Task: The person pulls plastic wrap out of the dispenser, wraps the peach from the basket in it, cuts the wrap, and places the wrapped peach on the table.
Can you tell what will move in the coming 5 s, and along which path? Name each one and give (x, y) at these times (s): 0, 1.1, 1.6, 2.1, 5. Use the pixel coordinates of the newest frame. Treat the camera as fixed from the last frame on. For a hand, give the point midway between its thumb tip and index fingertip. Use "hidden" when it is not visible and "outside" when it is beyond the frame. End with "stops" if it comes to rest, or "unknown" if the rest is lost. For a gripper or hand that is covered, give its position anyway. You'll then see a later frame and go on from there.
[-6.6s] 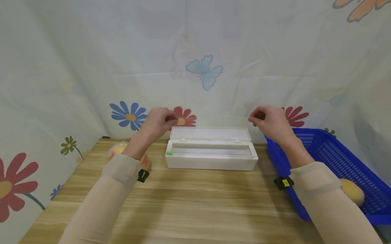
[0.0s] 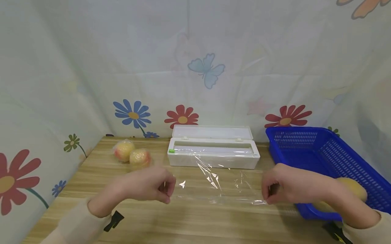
clear plastic wrap sheet: hidden (214, 192) (214, 196) (214, 196) (217, 202)
yellow-red peach: (324, 206) (324, 206) (324, 206) (324, 206) (324, 197)

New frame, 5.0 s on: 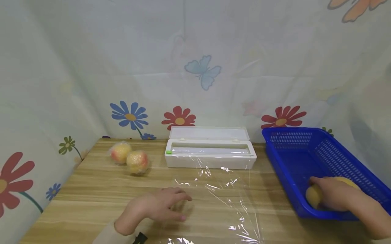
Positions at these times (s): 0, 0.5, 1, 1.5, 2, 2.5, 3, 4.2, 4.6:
clear plastic wrap sheet: (214, 202) (214, 202) (213, 202) (212, 197) (212, 195) (212, 194) (212, 191) (211, 189) (211, 186)
yellow-red peach: (319, 196) (310, 167) (245, 193) (214, 219) (208, 222) (209, 220) (209, 216) (210, 208) (211, 206)
left hand: (192, 206) (194, 209) (195, 215) (204, 214) (196, 224) (193, 232) (193, 220) (211, 205) (214, 200)
right hand: (313, 190) (303, 167) (242, 193) (213, 218) (205, 219) (208, 218) (208, 218) (215, 201) (215, 199)

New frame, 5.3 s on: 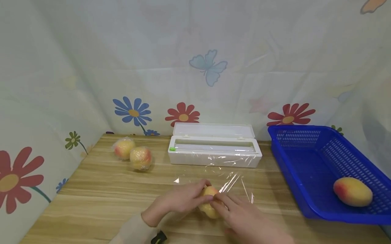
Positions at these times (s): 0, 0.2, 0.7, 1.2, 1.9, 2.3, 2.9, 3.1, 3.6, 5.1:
clear plastic wrap sheet: (214, 182) (214, 180) (214, 178) (214, 176) (213, 175) (213, 175) (215, 171) (215, 170) (213, 166) (209, 162)
yellow-red peach: (211, 202) (210, 199) (210, 196) (209, 193) (211, 189) (214, 186) (215, 183) (216, 182) (213, 174) (215, 166)
left hand: (215, 190) (214, 186) (213, 182) (210, 179) (203, 181) (203, 176) (218, 182) (218, 180) (213, 171) (195, 147)
right hand: (219, 210) (219, 204) (218, 196) (216, 193) (217, 187) (220, 184) (220, 179) (220, 177) (219, 178) (218, 165)

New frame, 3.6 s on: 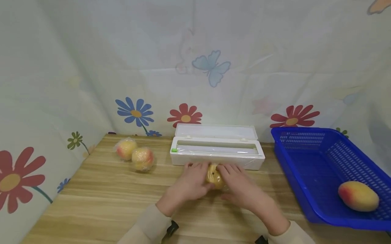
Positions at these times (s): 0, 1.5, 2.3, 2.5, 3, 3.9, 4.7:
clear plastic wrap sheet: (216, 167) (211, 164) (208, 166) (209, 167) (209, 167) (210, 167) (211, 175)
yellow-red peach: (215, 176) (217, 168) (217, 169) (217, 170) (219, 169) (221, 171) (222, 183)
left hand: (215, 172) (197, 148) (184, 149) (184, 148) (180, 149) (184, 150) (185, 150)
right hand: (221, 180) (221, 167) (220, 167) (220, 168) (223, 167) (224, 169) (224, 181)

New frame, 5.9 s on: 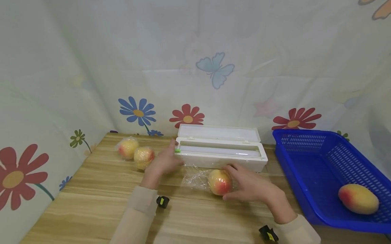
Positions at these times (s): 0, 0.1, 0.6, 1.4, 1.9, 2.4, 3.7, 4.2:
clear plastic wrap sheet: (212, 175) (212, 175) (211, 178) (203, 180) stops
right hand: (224, 181) (224, 180) (222, 181) (205, 161) (191, 150) (186, 151) stops

